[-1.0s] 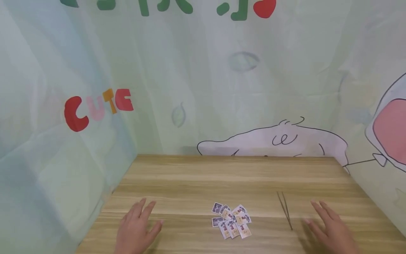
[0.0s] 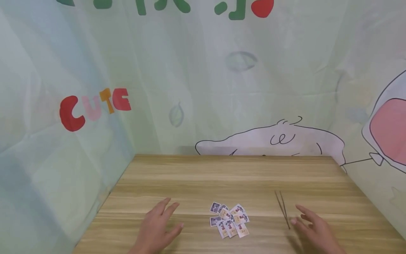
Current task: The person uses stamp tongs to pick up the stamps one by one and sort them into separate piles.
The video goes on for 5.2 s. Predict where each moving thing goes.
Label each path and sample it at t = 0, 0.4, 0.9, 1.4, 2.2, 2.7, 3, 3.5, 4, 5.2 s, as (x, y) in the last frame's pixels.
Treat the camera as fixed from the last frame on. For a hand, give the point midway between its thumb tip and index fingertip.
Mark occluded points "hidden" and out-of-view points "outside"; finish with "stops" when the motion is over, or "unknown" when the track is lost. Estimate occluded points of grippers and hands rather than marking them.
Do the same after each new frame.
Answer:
left hand: (174, 212) (182, 213) (190, 214) (197, 216) (204, 218) (213, 222) (218, 225) (221, 225) (224, 228) (228, 231)
right hand: (285, 210) (283, 209) (279, 209) (276, 206) stops

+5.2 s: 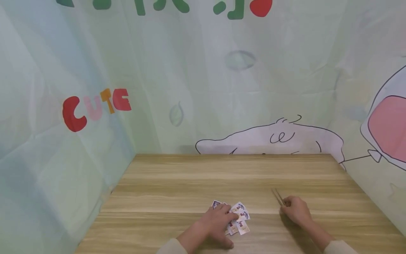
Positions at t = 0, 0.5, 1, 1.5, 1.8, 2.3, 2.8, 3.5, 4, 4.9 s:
metal stamp tongs: (282, 202) (283, 201) (282, 203) (279, 204) (276, 207) (272, 214) (268, 214) (263, 213) (261, 213) (260, 212)
right hand: (275, 203) (277, 203) (277, 204) (272, 206) (269, 208) (265, 214) (262, 213) (256, 212) (254, 212) (253, 211)

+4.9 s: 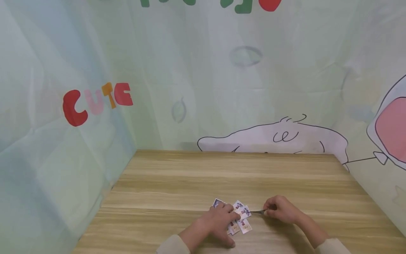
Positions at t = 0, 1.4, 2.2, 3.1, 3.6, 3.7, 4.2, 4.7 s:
metal stamp tongs: (263, 212) (274, 206) (280, 198) (289, 190) (294, 187) (294, 187) (297, 186) (299, 189)
white stamp with purple and orange picture: (244, 213) (253, 202) (260, 193) (272, 183) (278, 179) (278, 179) (281, 179) (283, 180)
right hand: (255, 211) (267, 206) (273, 198) (282, 191) (288, 188) (289, 188) (292, 188) (294, 190)

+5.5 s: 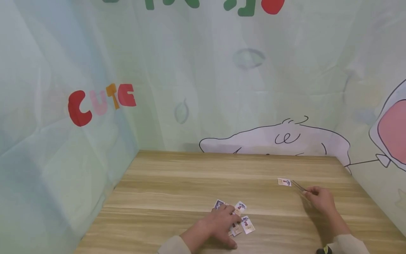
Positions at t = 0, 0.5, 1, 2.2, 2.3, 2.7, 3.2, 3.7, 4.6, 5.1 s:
metal stamp tongs: (303, 190) (297, 191) (288, 195) (269, 203) (268, 203) (263, 204) (260, 204) (257, 205) stops
left hand: (231, 231) (230, 229) (228, 224) stops
right hand: (297, 191) (291, 193) (281, 196) (263, 203) (262, 203) (258, 204) (254, 204) (251, 205) stops

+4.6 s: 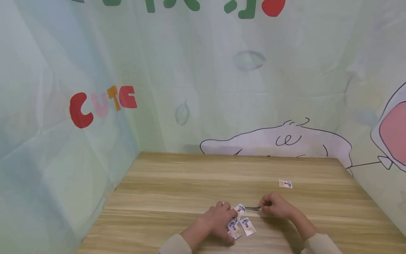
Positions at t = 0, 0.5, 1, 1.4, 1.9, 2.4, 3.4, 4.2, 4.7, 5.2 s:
metal stamp tongs: (258, 209) (257, 209) (258, 207) (257, 205) (257, 203) (261, 207) (278, 208) (291, 203) (300, 200) (305, 200)
white stamp with purple and orange picture: (239, 210) (239, 210) (239, 208) (238, 205) (238, 201) (242, 204) (259, 202) (272, 196) (281, 191) (286, 190)
left hand: (227, 227) (228, 227) (227, 225) (226, 223) (224, 222) (216, 219) (208, 216) (208, 215) stops
right hand: (252, 208) (251, 208) (253, 206) (253, 205) (253, 203) (257, 207) (272, 208) (285, 204) (294, 202) (299, 202)

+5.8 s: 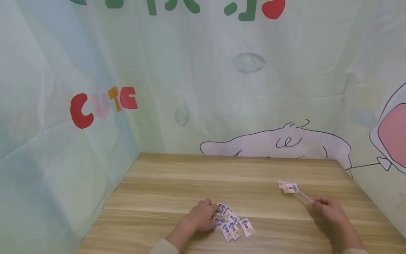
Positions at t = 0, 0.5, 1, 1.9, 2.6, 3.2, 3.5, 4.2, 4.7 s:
metal stamp tongs: (308, 199) (306, 195) (304, 195) (303, 196) (286, 200) (270, 204) (265, 205) (252, 208) (245, 210)
right hand: (303, 200) (302, 197) (300, 196) (296, 197) (280, 202) (265, 205) (259, 206) (247, 208) (240, 211)

